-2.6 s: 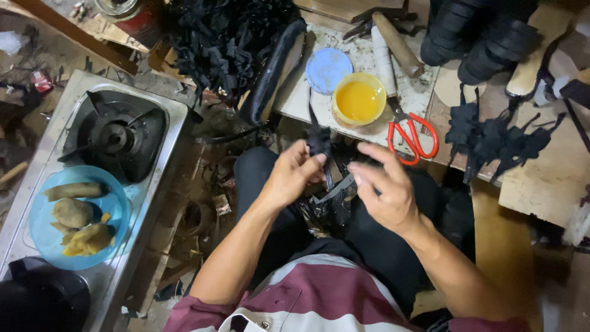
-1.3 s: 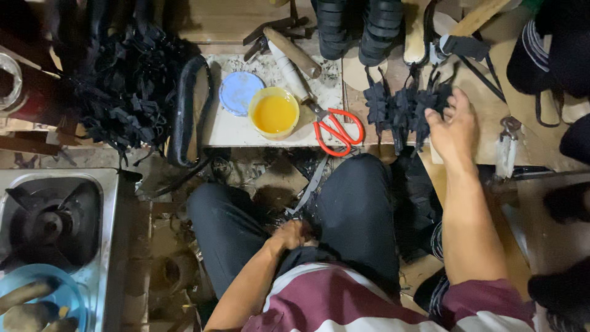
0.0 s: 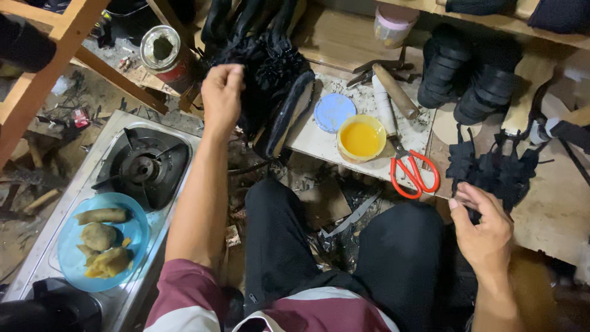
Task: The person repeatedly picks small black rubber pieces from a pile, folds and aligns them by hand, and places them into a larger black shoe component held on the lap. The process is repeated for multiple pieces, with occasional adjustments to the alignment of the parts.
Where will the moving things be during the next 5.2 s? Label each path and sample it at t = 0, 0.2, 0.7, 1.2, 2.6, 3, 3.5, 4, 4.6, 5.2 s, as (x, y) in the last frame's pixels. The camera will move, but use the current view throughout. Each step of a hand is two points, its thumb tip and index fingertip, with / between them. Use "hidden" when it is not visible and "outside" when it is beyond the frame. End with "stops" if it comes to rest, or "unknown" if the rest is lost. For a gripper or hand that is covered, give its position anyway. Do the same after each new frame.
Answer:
black strap piece: hidden (228, 54) (304, 150) (328, 192) (313, 228) (319, 234) (321, 242) (325, 236) (348, 200) (325, 175)
left hand: (241, 53)/(244, 56) (215, 28)/(225, 31) (273, 122)/(286, 128) (309, 185)/(320, 179) (315, 205)/(327, 193) (318, 206)/(331, 195) (323, 215)/(336, 200) (323, 207)/(330, 193) (337, 218)/(341, 207) (327, 202)/(323, 210)
right hand: (454, 201)/(464, 185) (438, 199)/(447, 182) (362, 199)/(382, 168) (337, 212)/(345, 170) (357, 167)/(366, 165) (343, 207)/(331, 194) (353, 202)/(337, 193) (352, 205)/(348, 184) (346, 205)/(364, 169) (359, 171)/(371, 158)

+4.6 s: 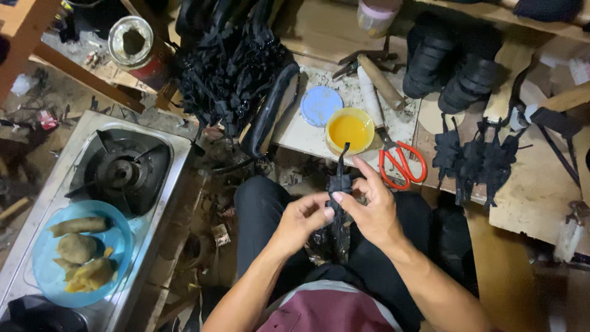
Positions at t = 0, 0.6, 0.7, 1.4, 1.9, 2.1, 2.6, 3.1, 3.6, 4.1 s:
black strap piece: (339, 192) (315, 169) (313, 166) (320, 160) (323, 161) (322, 161) (349, 189) (469, 155) stops
left hand: (329, 211)/(332, 199) (318, 196)/(315, 204) (317, 192)/(313, 201) (321, 182)/(318, 191) (318, 182)/(318, 188) (317, 181)/(316, 188) (348, 218)/(348, 221) (342, 212)/(346, 207) (248, 113)/(242, 106) (253, 79)/(249, 74)
right hand: (338, 198)/(354, 160) (350, 163)/(360, 149) (348, 161)/(357, 149) (347, 208)/(327, 199) (345, 212)/(331, 206) (348, 209)/(332, 210) (355, 206)/(367, 172) (482, 168)/(521, 148) (437, 189)/(451, 175) (417, 201)/(426, 183)

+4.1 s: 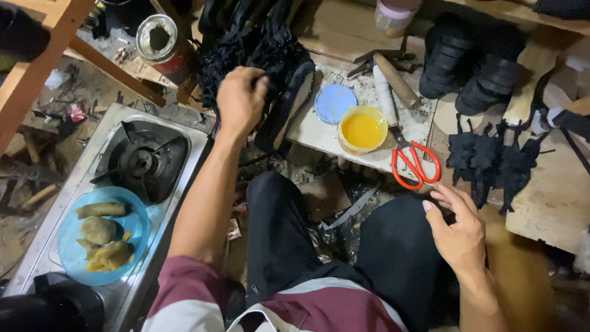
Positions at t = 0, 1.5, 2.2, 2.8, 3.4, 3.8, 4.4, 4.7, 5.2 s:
black strap piece: (258, 85) (311, 224) (316, 235) (322, 211) (329, 182) (318, 172) (323, 165) stops
left hand: (266, 75)/(263, 71) (321, 195)/(331, 185) (328, 204)/(338, 190) (317, 181)/(316, 166) (328, 203)/(326, 206) (315, 189)/(312, 193) (323, 182)/(317, 187) stops
right hand: (426, 202)/(437, 184) (344, 200)/(329, 186) (360, 188)/(345, 179) (326, 218)/(337, 176) (335, 190)/(345, 154) (357, 158)/(367, 146) (343, 213)/(330, 200) (350, 216)/(332, 208) (350, 214)/(331, 208)

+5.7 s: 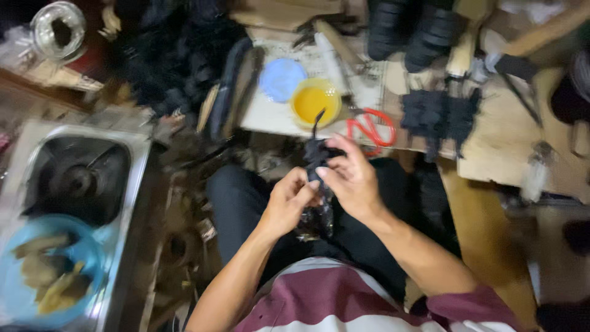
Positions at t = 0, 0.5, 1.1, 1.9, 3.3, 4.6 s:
black strap piece: (316, 157) (464, 106) stops
black strap piece: hidden hidden hidden (172, 47) (273, 199) (279, 206)
left hand: (316, 181)/(314, 185) (307, 192)/(309, 183) (247, 144)/(247, 138) (179, 30)/(172, 29) (266, 166)/(271, 153) (274, 170)/(282, 149)
right hand: (323, 173)/(336, 135) (471, 127)/(512, 97) (497, 104)/(517, 83) (432, 134)/(438, 117) (309, 138)/(309, 126) (307, 149)/(292, 132)

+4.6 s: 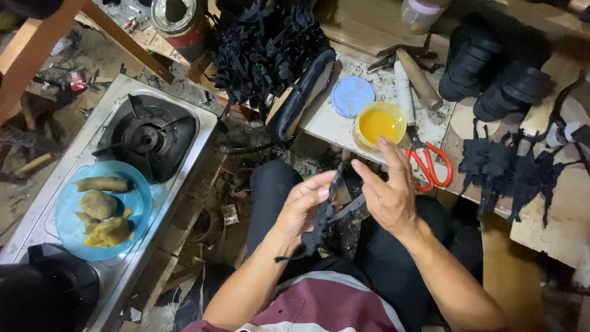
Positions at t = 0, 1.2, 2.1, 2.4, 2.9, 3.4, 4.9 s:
black strap piece: (319, 224) (334, 157) (329, 153) (356, 177) (549, 196) (550, 185) (550, 185)
left hand: (326, 190)/(337, 172) (336, 176)/(331, 181) (333, 172)/(333, 174) (350, 194)/(351, 195) (349, 213)/(353, 207) (313, 134)/(310, 138) (316, 183)/(316, 180)
right hand: (362, 179)/(356, 161) (350, 205)/(341, 191) (361, 213)/(348, 208) (371, 201)/(378, 182) (533, 202)/(587, 185) (555, 192)/outside (369, 157)/(381, 134)

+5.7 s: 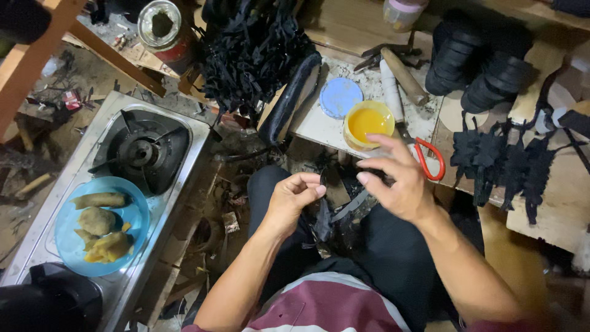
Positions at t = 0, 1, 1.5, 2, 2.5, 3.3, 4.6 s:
black strap piece: (323, 222) (333, 232) (346, 188) (339, 183) (314, 161) (317, 156) (321, 163)
left hand: (322, 188)/(322, 179) (331, 203)/(334, 182) (333, 197)/(329, 176) (341, 209)/(343, 206) (326, 184)/(326, 183) (328, 180)/(328, 176) (330, 185)/(331, 181)
right hand: (363, 179)/(364, 165) (359, 191)/(352, 172) (348, 195)/(361, 157) (348, 180)/(355, 148) (353, 170)/(361, 155) (342, 204)/(334, 191) (370, 200)/(362, 191)

